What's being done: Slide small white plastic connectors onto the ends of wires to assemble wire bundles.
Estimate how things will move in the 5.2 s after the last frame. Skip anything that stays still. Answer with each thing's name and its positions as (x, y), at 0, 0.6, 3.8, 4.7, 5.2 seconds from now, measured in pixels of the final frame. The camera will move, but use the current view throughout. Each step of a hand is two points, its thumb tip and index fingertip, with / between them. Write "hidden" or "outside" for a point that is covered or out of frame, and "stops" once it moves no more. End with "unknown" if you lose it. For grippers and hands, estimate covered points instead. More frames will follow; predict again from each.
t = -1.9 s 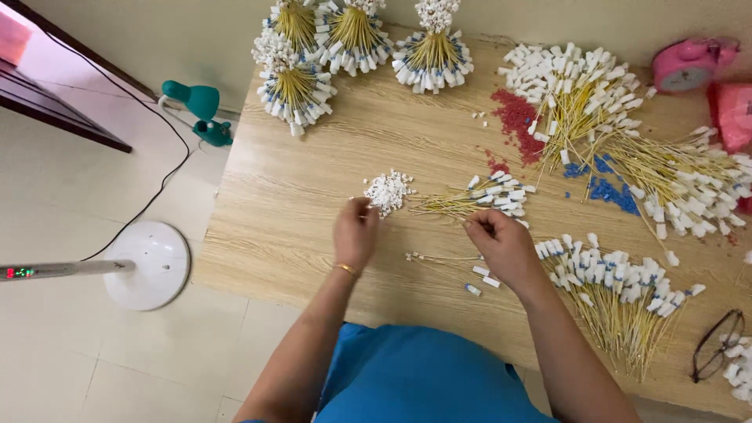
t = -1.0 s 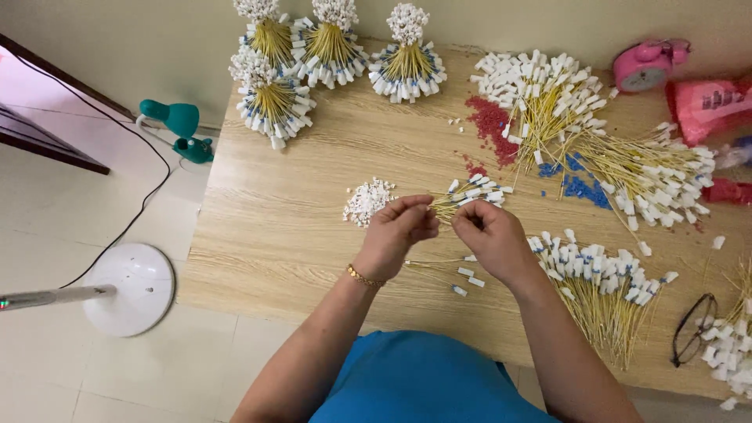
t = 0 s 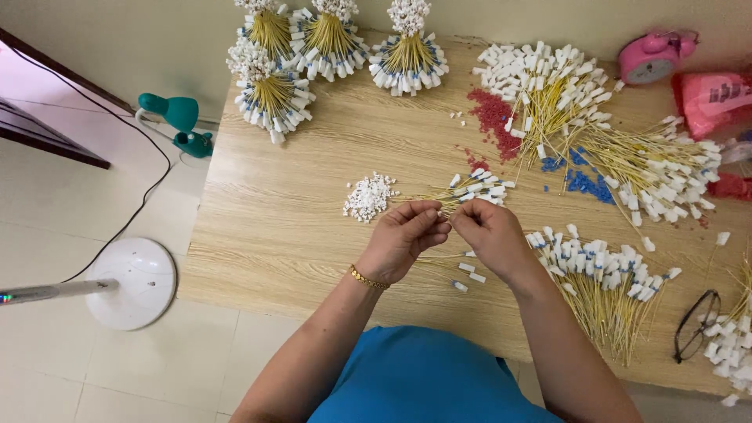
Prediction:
dark-framed eyeglasses: (696, 325) (696, 325) (568, 283) hidden hidden
yellow wire with white and blue plug: (455, 217) (456, 219) hidden (428, 252) (428, 252)
small white connector: (441, 213) (443, 217) hidden (393, 247) (393, 247)
left hand: (429, 213)/(437, 207) (432, 217)/(440, 213) (486, 395)/(486, 314) unknown
right hand: (454, 217)/(454, 224) (455, 221)/(458, 226) (699, 349)/(701, 322) unknown

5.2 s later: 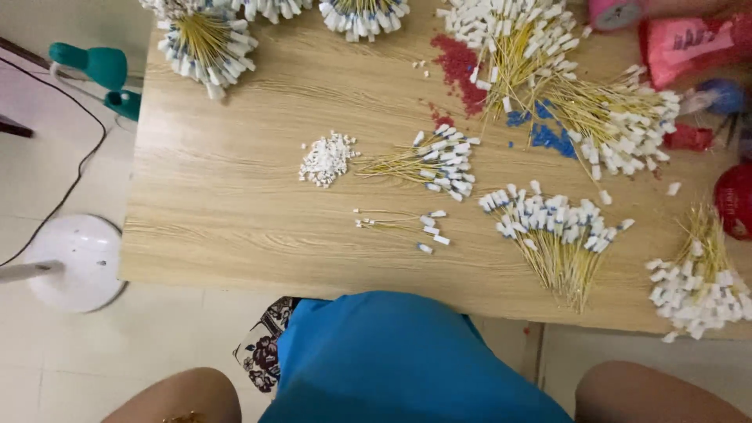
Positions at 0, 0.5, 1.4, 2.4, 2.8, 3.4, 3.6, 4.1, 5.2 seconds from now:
yellow wire with white and blue plug: hidden hidden (419, 183) (434, 187) (430, 185) (429, 181) (430, 181) (431, 189) (441, 184)

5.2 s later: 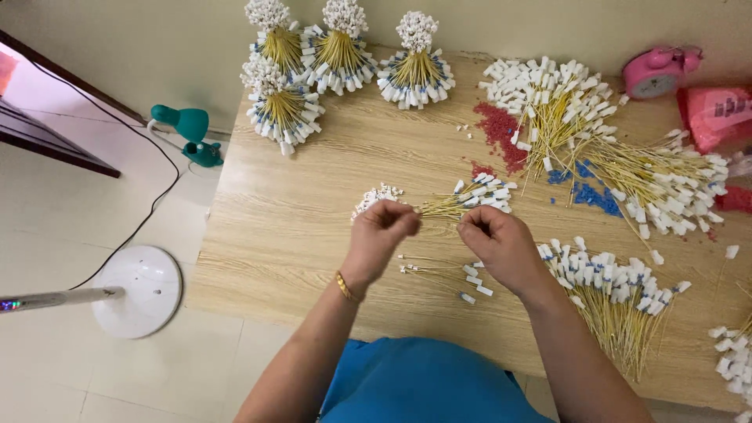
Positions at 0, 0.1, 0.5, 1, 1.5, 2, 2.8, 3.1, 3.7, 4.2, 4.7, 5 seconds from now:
yellow wire with white and blue plug: (464, 223) (464, 222) (458, 229) (457, 230) (457, 230) (458, 230) (457, 230) (457, 231) (456, 231) (447, 236) (436, 261) (436, 261)
small white connector: (416, 210) (429, 220) (440, 226) (440, 228) (441, 227) (443, 227) (442, 227) (442, 227) (443, 230) (435, 236) hidden hidden
left hand: (410, 216)/(409, 210) (424, 226)/(423, 218) (432, 231)/(437, 223) (433, 233)/(439, 224) (432, 232)/(437, 224) (434, 233)/(439, 224) (432, 231)/(437, 222) (433, 231)/(439, 223) (434, 234)/(441, 226) (432, 236)/(436, 232) (400, 255)/(403, 249) (422, 239)/(423, 228)
right hand: (462, 229)/(461, 231) (462, 228)/(462, 232) (458, 233)/(460, 235) (456, 234)/(457, 238) (454, 234)/(459, 234) (458, 233)/(462, 235) (456, 232)/(460, 234) (455, 235)/(459, 238) (454, 233)/(461, 236) (445, 237)/(449, 238) (468, 242)/(473, 235) (467, 243)/(472, 237)

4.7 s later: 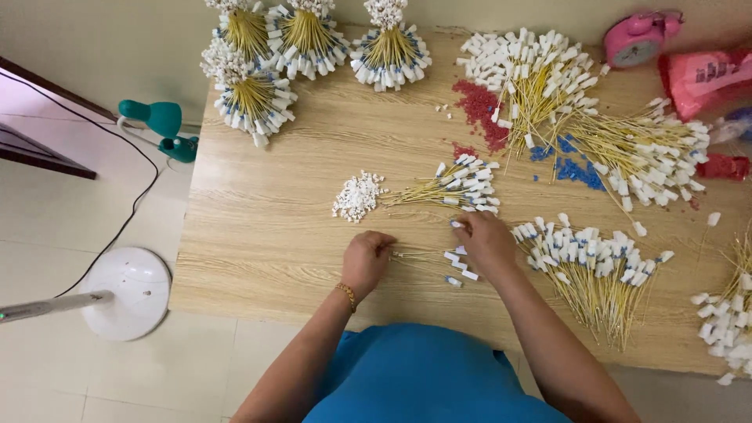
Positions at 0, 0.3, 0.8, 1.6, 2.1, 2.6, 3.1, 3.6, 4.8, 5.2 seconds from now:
yellow wire with white and blue plug: hidden (425, 227) (451, 213) (438, 218) (435, 218) (434, 223) (440, 224) stops
small white connector: hidden hidden hidden hidden hidden hidden hidden (337, 215) (427, 220) (427, 220)
left hand: (389, 247)/(392, 240) (408, 230)/(409, 219) (414, 220)/(414, 222) (417, 223)/(425, 218) (418, 218)/(422, 223) (419, 224)/(422, 226) (342, 216)/(336, 212) (341, 218)/(335, 220) (416, 223)/(426, 211) (417, 223)/(426, 212)
right hand: (457, 229)/(461, 222) (455, 230)/(460, 224) (492, 224)/(498, 214) (438, 221)/(440, 223) (435, 221)/(436, 223) (433, 224)/(439, 226) (437, 229)/(442, 233) (440, 222)/(444, 230) stops

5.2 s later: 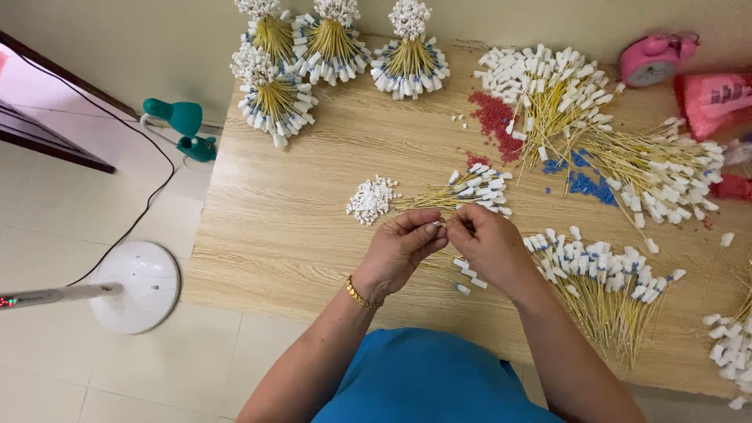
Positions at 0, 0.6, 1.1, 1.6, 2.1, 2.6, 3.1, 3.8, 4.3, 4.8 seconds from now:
yellow wire with white and blue plug: (454, 224) (446, 233) (428, 253) (428, 253) (428, 253) hidden hidden hidden hidden hidden
yellow wire with white and blue plug: hidden hidden hidden hidden (432, 214) (456, 224) (452, 221) (452, 220) (439, 231) (446, 237)
left hand: (428, 226)/(438, 215) (431, 234)/(438, 227) (393, 252)/(394, 246) (400, 246)/(403, 240) (403, 243)/(405, 233) (448, 230)/(447, 222) (433, 226)/(429, 226) (426, 222)/(432, 219) (424, 231)/(425, 235) (346, 217)/(340, 213)
right hand: (450, 227)/(452, 230) (444, 232)/(449, 234) (473, 222)/(475, 217) (457, 218)/(458, 207) (458, 215)/(465, 207) (466, 228)/(467, 219) (472, 221)/(474, 211) (452, 225)/(454, 223) (438, 235)/(440, 228) (443, 241)/(447, 241)

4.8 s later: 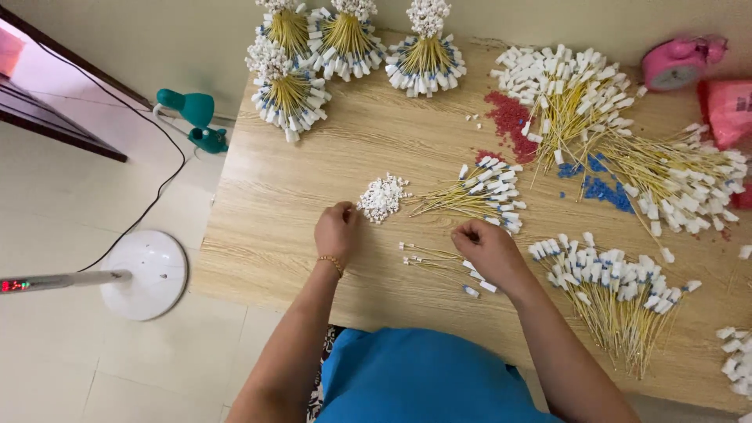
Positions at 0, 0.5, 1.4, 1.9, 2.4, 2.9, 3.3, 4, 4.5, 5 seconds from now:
yellow wire with white and blue plug: (457, 234) (464, 225) (464, 227) (461, 229) (451, 238) (438, 253) (438, 253) hidden hidden hidden
yellow wire with white and blue plug: hidden hidden hidden hidden hidden hidden (456, 216) (479, 219) (466, 224) (466, 224)
small white connector: hidden (383, 210) (448, 223) (449, 227) (441, 240) hidden hidden hidden hidden hidden
left hand: (356, 210)/(351, 206) (383, 213)/(378, 210) (438, 223)/(448, 216) (440, 226)/(449, 220) (438, 236)/(443, 234) (404, 247)/(404, 241) (419, 241)/(421, 233) (453, 226)/(452, 223) (455, 229)/(453, 226) (448, 226)/(449, 221)
right hand: (454, 237)/(457, 238) (459, 229)/(462, 231) (462, 228)/(466, 231) (458, 231)/(466, 232) (448, 239)/(452, 241) (491, 228)/(495, 220) (487, 228)/(493, 221) (513, 230)/(520, 215) (464, 231)/(467, 218) (466, 228)/(468, 227)

